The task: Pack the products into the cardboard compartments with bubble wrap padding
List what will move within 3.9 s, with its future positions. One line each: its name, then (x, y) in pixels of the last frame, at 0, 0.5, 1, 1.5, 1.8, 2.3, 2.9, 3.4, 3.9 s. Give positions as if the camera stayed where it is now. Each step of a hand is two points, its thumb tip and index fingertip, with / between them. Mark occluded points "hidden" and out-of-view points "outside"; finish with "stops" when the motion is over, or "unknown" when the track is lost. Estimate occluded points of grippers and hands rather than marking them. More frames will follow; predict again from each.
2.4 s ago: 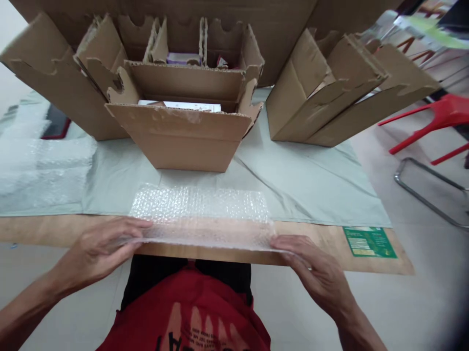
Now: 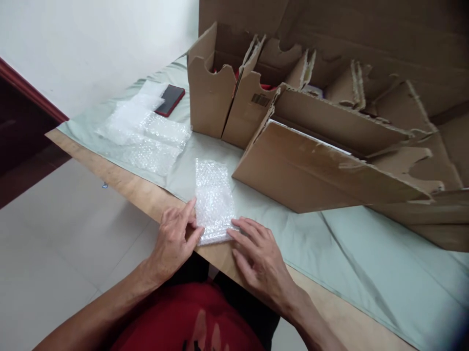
clear bubble wrap sheet: (215, 205) (215, 213) (214, 213) (221, 223) (219, 214) (221, 239) (280, 256) (413, 171) (371, 165)
left hand: (200, 223)/(200, 196) (210, 251)/(217, 233) (200, 230)/(204, 218) (202, 234)/(210, 226) (205, 216)/(204, 206) (221, 246)/(220, 224) (256, 259)/(254, 236) (255, 212)/(266, 203) (243, 210)/(251, 205)
right hand: (240, 247)/(226, 233) (243, 245)/(225, 239) (227, 248)/(220, 239) (234, 242)/(228, 228) (230, 237)/(222, 226) (238, 252)/(232, 238) (305, 275)/(296, 264) (458, 163)/(440, 158) (371, 167)/(370, 169)

